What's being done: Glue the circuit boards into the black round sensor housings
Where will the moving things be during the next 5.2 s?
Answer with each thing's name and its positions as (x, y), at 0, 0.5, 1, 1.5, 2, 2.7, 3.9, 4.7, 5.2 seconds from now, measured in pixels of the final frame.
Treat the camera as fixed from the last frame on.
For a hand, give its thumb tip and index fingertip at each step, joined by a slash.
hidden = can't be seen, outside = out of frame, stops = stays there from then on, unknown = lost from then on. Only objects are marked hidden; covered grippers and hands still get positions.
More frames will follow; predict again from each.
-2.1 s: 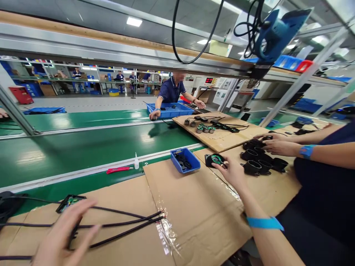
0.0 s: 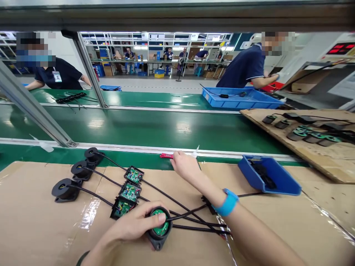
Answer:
black round sensor housing with cable and circuit box: (159, 224) (163, 218) (163, 220) (170, 238) (174, 234) (170, 223) (171, 221) stops
small white glue bottle: (195, 154) (203, 152) (208, 220) (194, 209) (231, 242) (227, 239) (210, 252) stops
left hand: (169, 217)/(170, 219) (174, 245)/(173, 209) (175, 235)/(174, 214) (185, 253)/(186, 232) (182, 231)/(185, 226) (179, 225)/(181, 221) (181, 225)/(180, 219) (181, 225)/(181, 219) (181, 223)/(180, 216)
right hand: (174, 161)/(177, 159) (200, 153)/(196, 151) (215, 219)/(203, 215) (200, 209)/(193, 206) (239, 242)/(230, 223) (231, 237)/(220, 225) (203, 255)/(201, 239) (202, 253)/(199, 242) (198, 250)/(196, 240)

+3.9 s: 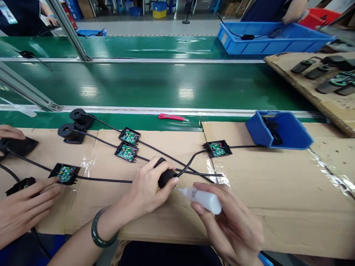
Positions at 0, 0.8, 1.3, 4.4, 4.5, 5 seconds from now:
black round sensor housing with cable and circuit box: (166, 175) (166, 175) (166, 174) (173, 185) stops
small white glue bottle: (204, 199) (203, 202) (202, 201) (208, 202) (207, 199) (219, 197)
left hand: (176, 178)/(176, 173) (176, 178)/(176, 173) (177, 176)/(176, 171) (170, 183)/(166, 170) (192, 206)/(188, 181) (185, 214)/(181, 180)
right hand: (196, 201)/(196, 189) (196, 200)/(195, 192) (193, 198)/(192, 190) (200, 198)/(200, 190) (200, 195)/(200, 188) (212, 196)/(214, 186)

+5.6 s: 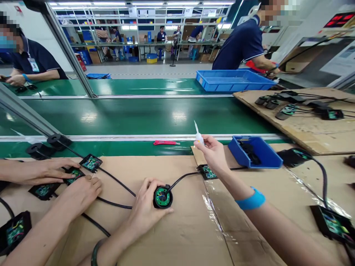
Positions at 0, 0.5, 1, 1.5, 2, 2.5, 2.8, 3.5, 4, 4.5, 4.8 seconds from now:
black round sensor housing with cable and circuit box: (163, 197) (161, 193) (160, 193) (160, 190) (162, 191) (175, 196) (162, 192) (163, 190) (163, 187) (164, 188) (164, 192)
small white glue bottle: (199, 137) (186, 139) stops
black round housing cap: hidden hidden hidden hidden hidden (176, 190) (157, 187) (162, 190) stops
left hand: (169, 209)/(165, 188) (167, 206)/(165, 180) (164, 204)/(164, 184) (162, 200)/(159, 177) (155, 188)/(153, 172) (168, 205)/(183, 191) (159, 194)/(164, 183) (157, 199)/(167, 191) (155, 195)/(170, 191) (170, 205)/(169, 194) (165, 198)/(169, 194)
right hand: (193, 141)/(196, 138) (182, 142)/(184, 137) (176, 182)/(176, 187) (248, 146)/(247, 149) (250, 148)/(252, 146) (178, 190)/(167, 194) (175, 188)/(170, 180) (178, 184)/(174, 187) (179, 184)/(174, 186) (180, 183)/(175, 185) (177, 195)/(172, 199)

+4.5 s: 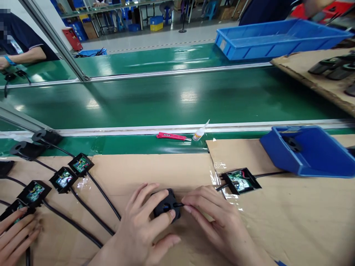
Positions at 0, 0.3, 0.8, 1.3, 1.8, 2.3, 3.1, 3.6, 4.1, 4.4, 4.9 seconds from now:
black round sensor housing with cable and circuit box: (166, 206) (167, 209) (174, 222) (176, 228) (170, 215) (163, 210) (165, 211) (166, 214) (169, 216) (165, 216) (165, 217)
black round housing cap: (164, 206) (167, 206) (176, 228) (178, 230) (170, 212) (165, 211) (166, 211) (167, 212) (170, 213) (167, 213) (166, 215)
left hand: (175, 231)/(174, 214) (168, 216)/(174, 214) (182, 249)/(171, 198) (175, 221)/(176, 199) (168, 207)/(171, 193) (150, 187)/(166, 184) (170, 216)/(166, 184) (167, 207)/(175, 197) (166, 204)/(176, 198) stops
right hand: (189, 202)/(182, 206) (185, 219)/(178, 219) (187, 235)/(173, 195) (179, 235)/(169, 202) (166, 229)/(159, 202) (165, 217)/(157, 202) (167, 219)/(159, 195) (168, 216)/(159, 205) (167, 224)/(160, 210) (168, 220)/(158, 205) (168, 220)/(157, 210)

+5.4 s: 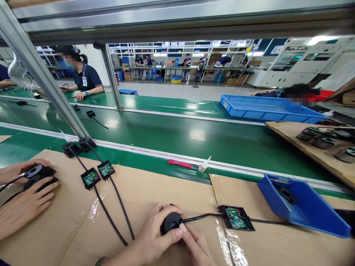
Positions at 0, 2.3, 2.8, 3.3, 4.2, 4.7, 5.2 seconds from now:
black round sensor housing with cable and circuit box: (171, 223) hidden hidden hidden (45, 183) stops
black round sensor housing with cable and circuit box: (347, 219) (347, 219) outside outside (160, 205) (155, 212) (161, 212)
small white glue bottle: (204, 166) (204, 166) (204, 166) (204, 166) (204, 166) (204, 166) (210, 205)
black round housing cap: (173, 222) hidden hidden hidden (42, 180) stops
right hand: (183, 226)/(175, 220) (113, 231)/(110, 215) unknown

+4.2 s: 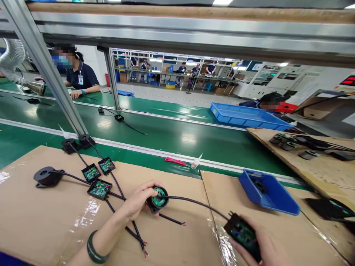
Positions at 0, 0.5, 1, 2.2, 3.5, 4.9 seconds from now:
black round sensor housing with cable and circuit box: (158, 198) (156, 197) (158, 194) stops
small white glue bottle: (196, 163) (196, 163) (202, 191) (193, 189) (182, 195) (182, 197)
left hand: (162, 192)/(163, 190) (165, 194)/(162, 195) (164, 216)/(166, 192) (163, 212)/(166, 190) (163, 207)/(166, 188) (159, 208)/(166, 190)
right hand: (230, 232)/(233, 210) (197, 167)/(201, 161) (202, 189)/(200, 182) (191, 187)/(189, 187) (176, 199)/(177, 191) (176, 199)/(176, 191)

